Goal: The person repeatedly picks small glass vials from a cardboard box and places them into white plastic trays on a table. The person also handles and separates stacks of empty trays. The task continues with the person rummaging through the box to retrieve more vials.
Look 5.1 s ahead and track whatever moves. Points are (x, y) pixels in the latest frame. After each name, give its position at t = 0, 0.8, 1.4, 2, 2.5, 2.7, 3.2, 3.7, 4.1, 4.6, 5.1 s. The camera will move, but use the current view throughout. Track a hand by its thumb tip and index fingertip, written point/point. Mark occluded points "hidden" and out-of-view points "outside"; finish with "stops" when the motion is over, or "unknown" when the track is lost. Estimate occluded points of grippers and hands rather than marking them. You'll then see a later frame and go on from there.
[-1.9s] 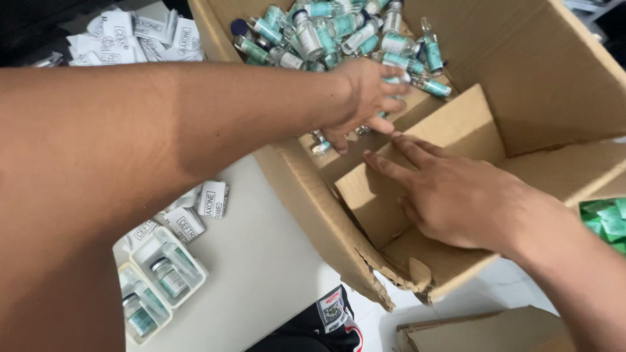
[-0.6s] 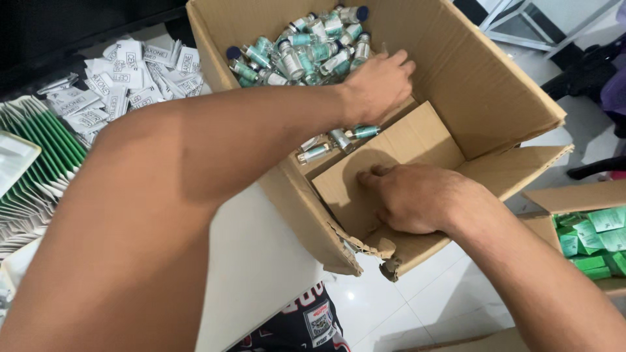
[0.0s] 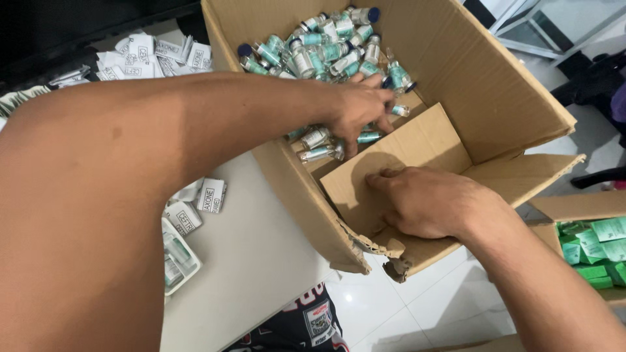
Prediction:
cardboard divider: (396, 168) (406, 172) (429, 181) (432, 180) (423, 173) (418, 172) (388, 163) (390, 169) stops
bunch of small glass vials: (357, 122) (351, 118) (348, 118) (349, 113) (354, 100) (352, 99) (348, 101) (349, 109) (351, 113) (351, 126) (352, 130)
left hand: (347, 161)/(387, 137) (346, 170)/(368, 167) (371, 195)/(406, 177) (369, 171)/(407, 164) (370, 139)/(412, 117) (353, 139)/(391, 127) (365, 122)/(404, 105) (391, 131)/(426, 94) (347, 178)/(398, 134) (342, 152)/(363, 140) (343, 160)/(365, 146)
right hand: (387, 211)/(367, 178) (368, 187)/(376, 160) (379, 171)/(405, 167) (381, 171)/(406, 166) (378, 171)/(393, 155) (375, 164)/(396, 128) (383, 203)/(376, 182) (403, 212)/(372, 177) (395, 220)/(373, 185) (394, 211)/(362, 167) (397, 215)/(367, 169)

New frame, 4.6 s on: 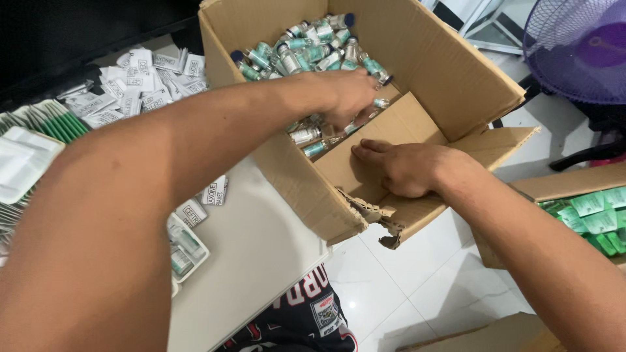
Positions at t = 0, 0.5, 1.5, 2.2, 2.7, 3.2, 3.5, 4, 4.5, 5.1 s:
cardboard divider: (381, 149) (382, 146) (387, 141) (371, 153) (368, 165) stops
bunch of small glass vials: (342, 110) (343, 113) (340, 104) (341, 107) (337, 82) (318, 113) stops
left hand: (336, 135)/(354, 123) (338, 143)/(357, 128) (323, 146)/(350, 143) (305, 159)/(353, 135) (330, 134)/(354, 128) (340, 86)/(350, 87) (292, 132)/(292, 82) outside outside (273, 227)/(275, 208)
right hand: (390, 182)/(356, 146) (393, 185)/(361, 147) (382, 171)/(352, 133) (382, 176)/(349, 132) (383, 99)/(390, 96) (381, 81)/(389, 78) (382, 93)/(386, 95) (342, 165)/(330, 146) (339, 150)/(345, 140) (335, 152)/(337, 137)

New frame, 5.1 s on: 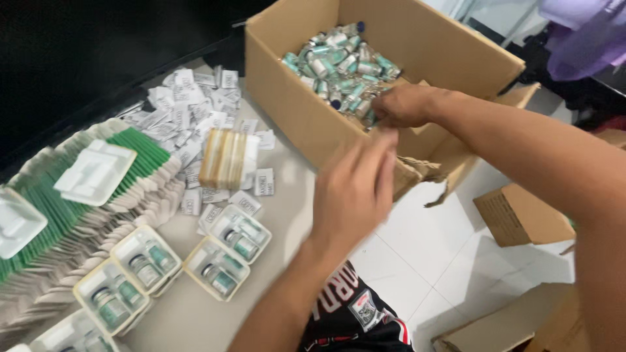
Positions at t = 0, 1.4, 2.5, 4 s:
bunch of small glass vials: (357, 96) (358, 95) (351, 97) (374, 95)
left hand: (386, 161)/(389, 142) (351, 138)/(354, 135) (349, 137)/(353, 134) (387, 42)/(390, 29)
right hand: (380, 130)/(378, 118) (390, 129)/(386, 123) (383, 123)/(373, 124) (412, 95)/(395, 92)

